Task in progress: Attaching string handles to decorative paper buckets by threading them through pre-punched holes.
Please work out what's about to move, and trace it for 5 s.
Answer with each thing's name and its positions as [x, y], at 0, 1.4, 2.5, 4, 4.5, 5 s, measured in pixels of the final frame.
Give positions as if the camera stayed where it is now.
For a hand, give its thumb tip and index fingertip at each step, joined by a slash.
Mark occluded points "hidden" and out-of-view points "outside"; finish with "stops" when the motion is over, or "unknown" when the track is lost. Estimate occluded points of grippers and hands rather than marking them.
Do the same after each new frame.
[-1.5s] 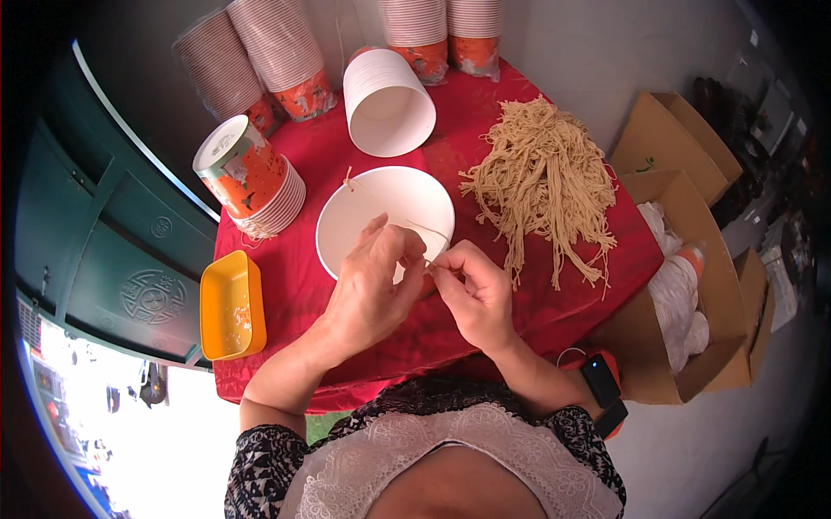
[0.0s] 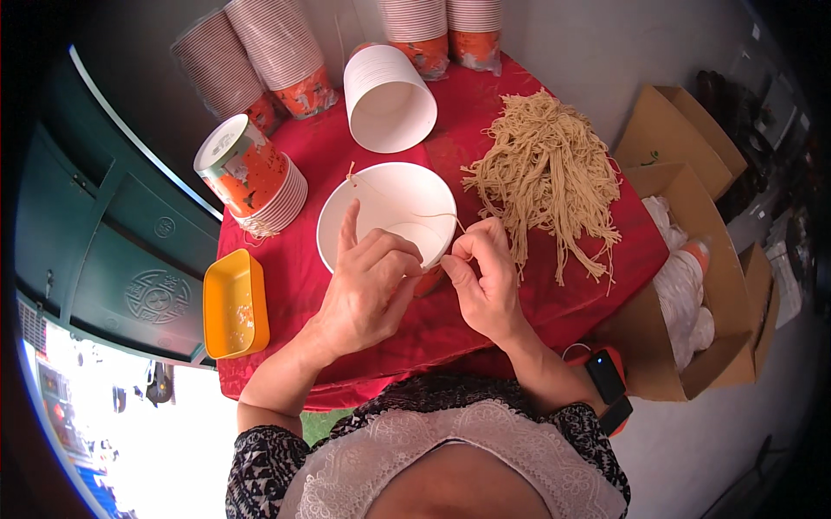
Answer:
orange Halloween paper bucket: [387, 221] [356, 189] [185, 149] [237, 162] stops
tan string handle: [422, 217] hidden [205, 207] hidden hidden hidden
left hand: [412, 276]/[412, 275] [328, 288]/[314, 276] [151, 160]/[146, 157] [221, 156]/[219, 150] stops
right hand: [440, 259]/[459, 260] [457, 247]/[449, 232] [489, 267]/[483, 264] [488, 273]/[481, 270] unknown

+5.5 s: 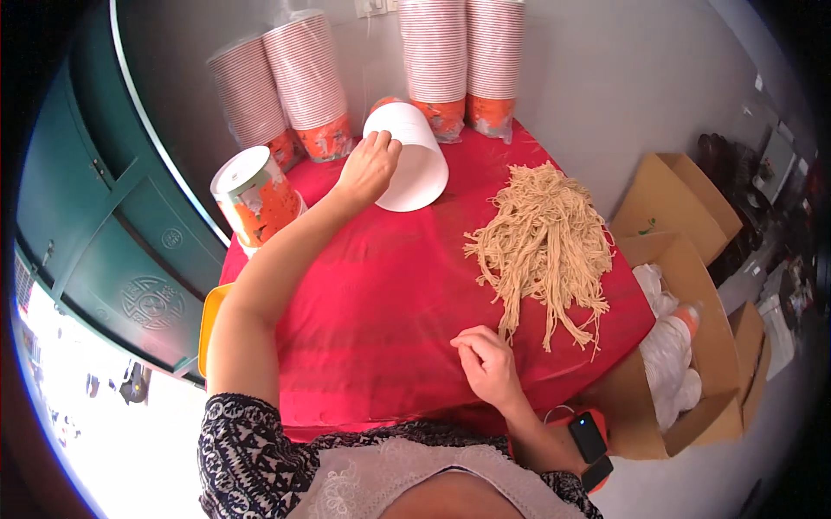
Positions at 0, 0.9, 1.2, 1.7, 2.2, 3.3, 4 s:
orange Halloween paper bucket: [409, 171] [424, 205] [438, 247] [412, 276] [413, 298] [443, 291] [383, 269]
left hand: [388, 158]/[392, 151] [390, 181]/[405, 159] [398, 213]/[394, 212] [401, 302]/[395, 256] [414, 338]/[406, 323] [404, 343]/[399, 337] [218, 337]/[216, 335]
right hand: [463, 345]/[458, 343] [463, 344]/[458, 340] [423, 315]/[432, 288] [439, 317]/[444, 317] [435, 342]/[437, 326] [410, 350]/[418, 342] [394, 320]/[388, 307]

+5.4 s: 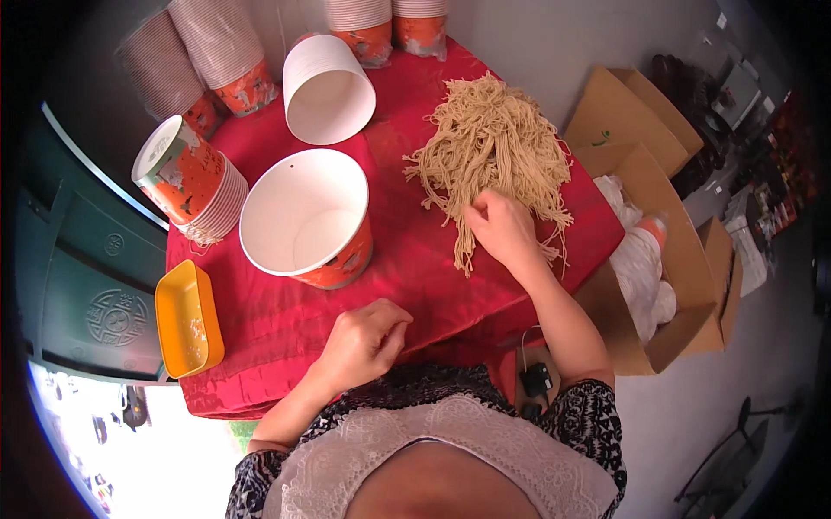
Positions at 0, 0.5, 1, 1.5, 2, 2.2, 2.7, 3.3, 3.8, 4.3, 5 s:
left hand: [396, 328]/[402, 321] [435, 255]/[435, 252] [483, 148]/[489, 155] [483, 146]/[483, 152] [481, 152]/[483, 154] [478, 145]/[479, 150] [478, 163]/[479, 170] [464, 170]/[466, 178] [455, 181]/[457, 182] [445, 225]/[445, 232] [422, 290]/[422, 299]
right hand: [471, 210]/[482, 209] [500, 210]/[500, 218] [506, 214]/[500, 216] [502, 161]/[499, 177] [493, 157]/[494, 158] [493, 159]/[497, 161] [503, 160]/[506, 160] [515, 182]/[509, 183] [538, 205]/[533, 206] [510, 263]/[502, 272] [518, 255]/[520, 252]

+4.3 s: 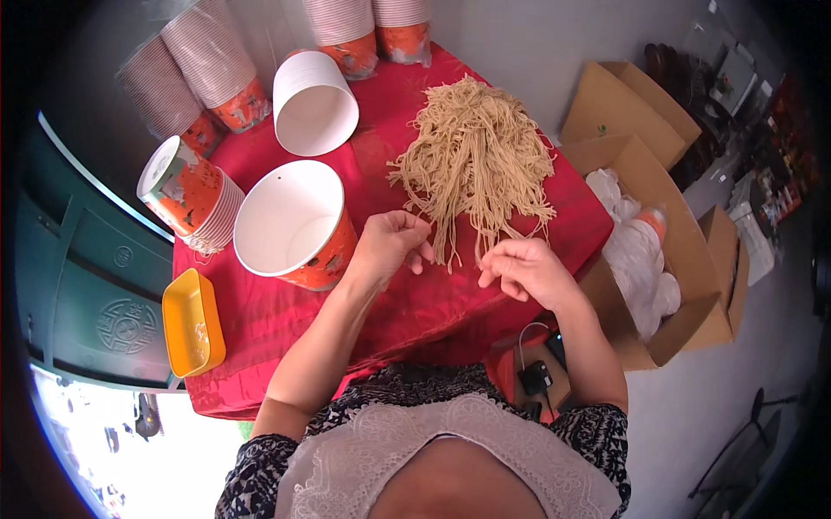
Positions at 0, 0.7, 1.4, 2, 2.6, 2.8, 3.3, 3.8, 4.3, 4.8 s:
tan string handle: hidden [491, 241] [472, 247] [410, 269] [400, 274] [406, 282] [393, 286] [392, 280] [390, 284] [400, 279]
left hand: [426, 225]/[427, 233] [404, 289]/[405, 297] [398, 309]/[401, 312] [342, 312]/[351, 309] [351, 299]/[355, 322] [350, 302]/[353, 320] [334, 329]/[335, 332] [323, 325]/[323, 305] [330, 323]/[327, 324] [282, 284]/[275, 271]
right hand: [491, 260]/[485, 269] [502, 252]/[504, 249] [473, 276]/[478, 274] [384, 305]/[381, 300] [367, 315]/[365, 306] [361, 316]/[362, 310] [351, 331]/[353, 331] [345, 320]/[353, 324] [341, 326]/[349, 328] [353, 307]/[365, 317]

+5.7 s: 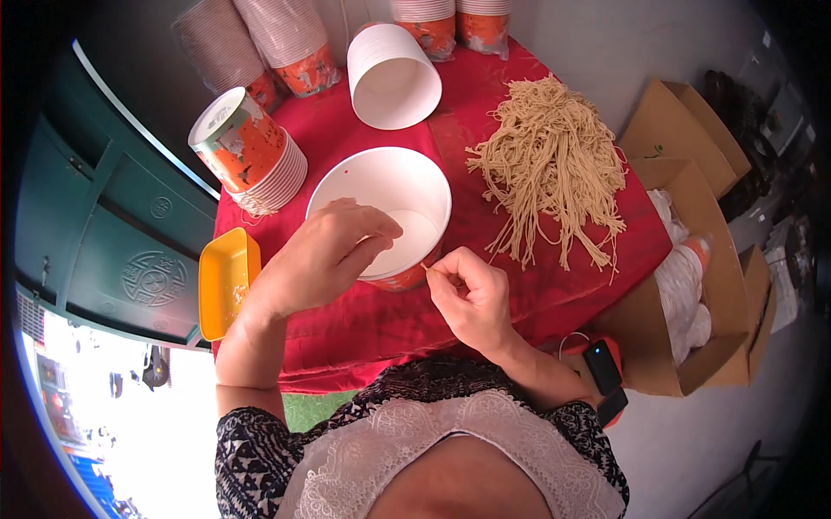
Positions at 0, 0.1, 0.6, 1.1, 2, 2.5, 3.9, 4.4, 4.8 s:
tan string handle: [491, 262] [490, 261] [489, 258] [424, 261] [438, 254] [431, 223] [427, 224] stops
left hand: [380, 239]/[390, 235] [383, 244]/[394, 237] [403, 261]/[418, 250] [394, 244]/[389, 243] [418, 252]/[418, 249] [422, 241]/[419, 246] [420, 230]/[416, 232] [416, 241]/[409, 236] [414, 242]/[411, 232]
right hand: [430, 275]/[440, 279] [430, 274]/[439, 278] [424, 271]/[432, 273] [430, 281]/[435, 278] [468, 250]/[460, 240] [454, 234]/[444, 223] [435, 236]/[437, 232] [439, 232]/[435, 224] [435, 232]/[429, 219]

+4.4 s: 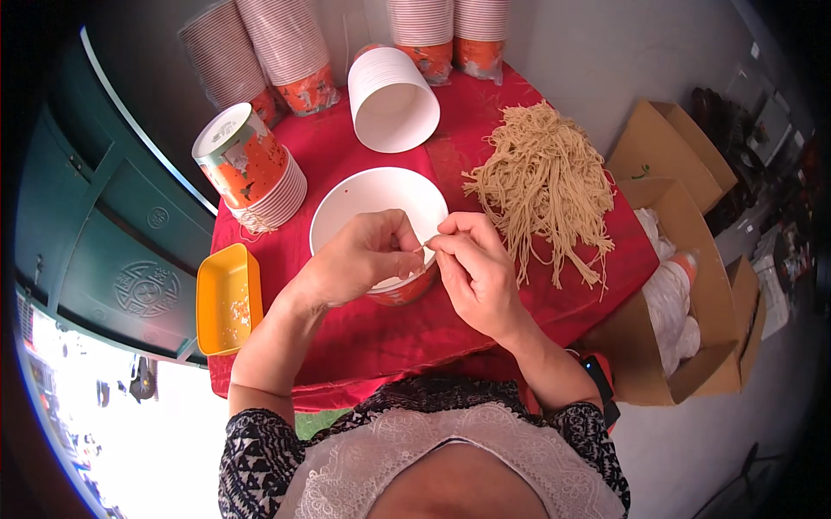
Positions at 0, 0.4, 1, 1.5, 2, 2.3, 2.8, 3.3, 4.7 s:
left hand: [418, 262]/[412, 258] [416, 263]/[414, 253] [413, 266]/[407, 257] [410, 259]/[406, 256] [397, 245]/[394, 248] [402, 247]/[397, 241] [399, 275]/[402, 268] [406, 262]/[407, 257] [402, 272]/[401, 270]
right hand: [440, 254]/[437, 246] [437, 253]/[431, 242] [435, 256]/[422, 236] [434, 265]/[437, 260] [441, 279]/[439, 280] [442, 273]/[443, 268] [430, 254]/[433, 251] [424, 259]/[426, 255] [446, 258]/[462, 254]

